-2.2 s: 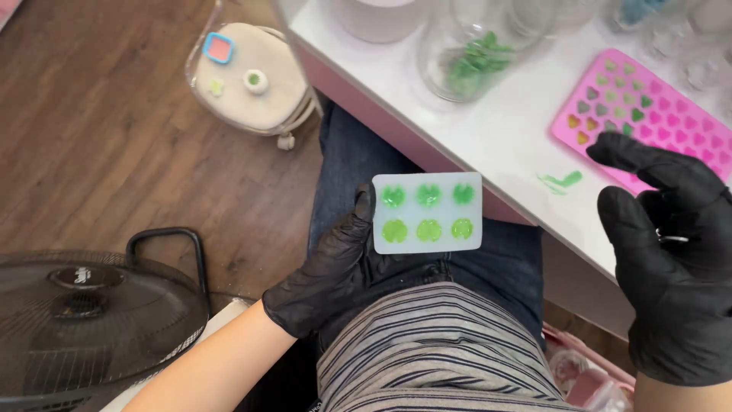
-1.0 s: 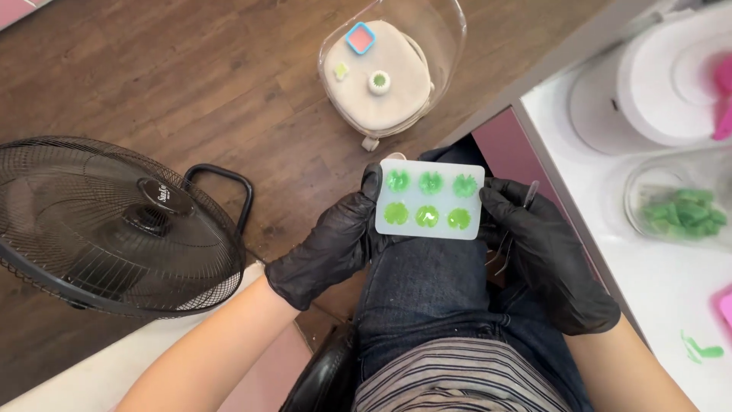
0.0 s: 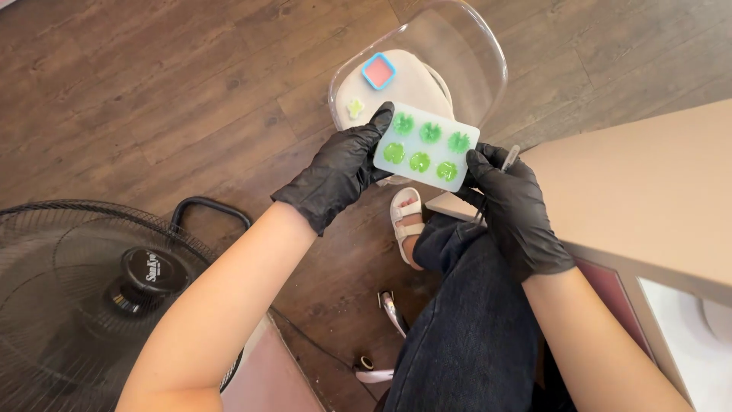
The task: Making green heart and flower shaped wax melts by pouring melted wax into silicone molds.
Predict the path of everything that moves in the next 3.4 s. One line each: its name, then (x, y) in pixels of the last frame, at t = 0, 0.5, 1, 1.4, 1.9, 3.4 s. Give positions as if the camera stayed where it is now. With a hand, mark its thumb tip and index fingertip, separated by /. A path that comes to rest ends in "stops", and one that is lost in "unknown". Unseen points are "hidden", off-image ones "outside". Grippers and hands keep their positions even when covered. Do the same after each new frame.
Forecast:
translucent white silicone flower mold: (426, 147) (425, 129) (431, 127) (430, 128) (414, 147) (533, 348)
curved metal tweezers: (496, 182) (480, 165) (480, 166) (480, 167) (464, 190) outside
left hand: (384, 109)/(400, 121) (393, 92)/(401, 101) (403, 91)/(407, 102) (401, 90)/(407, 102) (379, 114)/(390, 119) (486, 296)/(498, 296)
right hand: (472, 153)/(462, 152) (465, 135)/(456, 134) (466, 136)/(460, 136) (466, 136)/(460, 136) (452, 160)/(445, 156) (580, 402)/(563, 366)

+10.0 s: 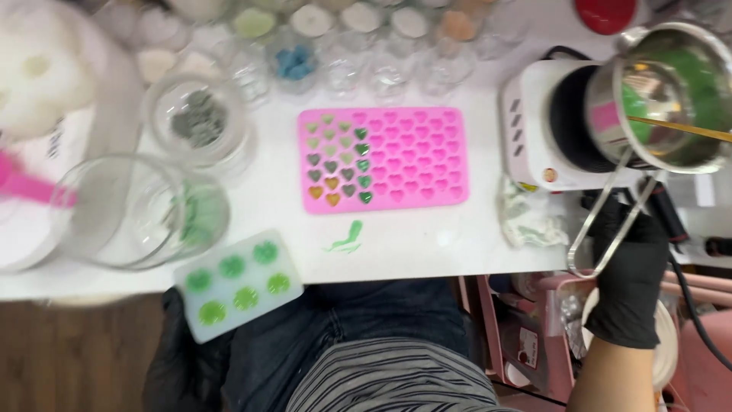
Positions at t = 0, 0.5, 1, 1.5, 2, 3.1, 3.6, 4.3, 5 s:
translucent white silicone flower mold: hidden (250, 289) (258, 288) (260, 286) (260, 287) (262, 285) stops
curved metal tweezers: hidden hidden (438, 244) (412, 242) (424, 228) (421, 220) (422, 219) (417, 225) (413, 222)

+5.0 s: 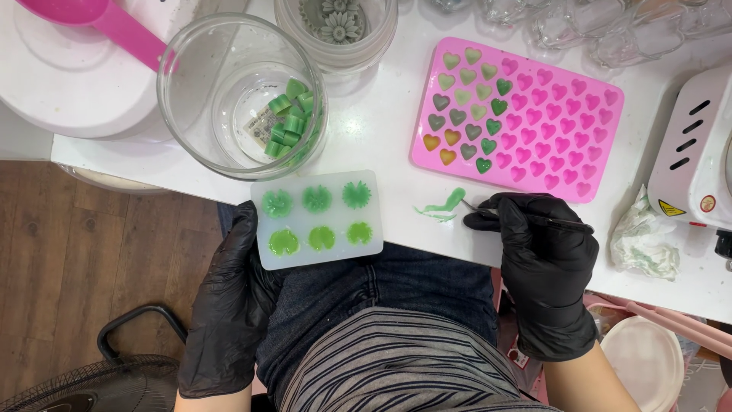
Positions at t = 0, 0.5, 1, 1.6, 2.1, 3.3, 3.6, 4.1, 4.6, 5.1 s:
curved metal tweezers: (530, 219) (531, 219) (527, 216) (542, 217) (543, 207) (530, 208) (530, 210) (531, 207) (535, 211) (525, 217)
right hand: (500, 208)/(498, 204) (503, 212)/(503, 206) (495, 207)/(492, 199) (510, 208)/(507, 203) (511, 200)/(542, 195) (491, 203)/(513, 202) (487, 205)/(508, 202) (488, 202)/(509, 197) (494, 199)/(510, 202) (481, 204)/(493, 199)

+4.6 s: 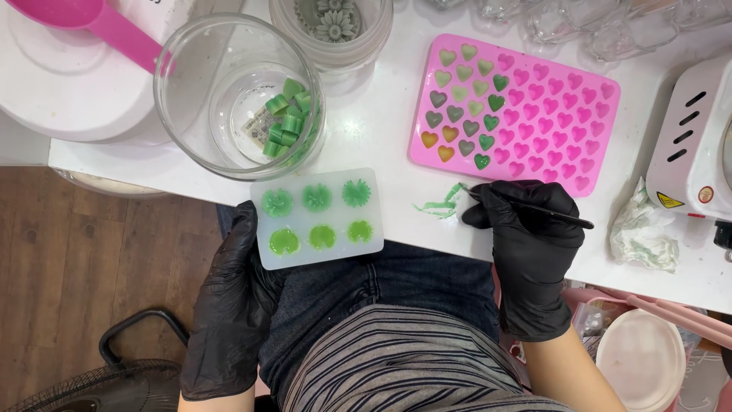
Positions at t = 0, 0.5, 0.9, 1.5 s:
curved metal tweezers: (527, 207) (518, 214) stops
right hand: (486, 197)/(502, 199) (474, 202)/(486, 197) (469, 206)/(476, 201) (473, 207)/(479, 201)

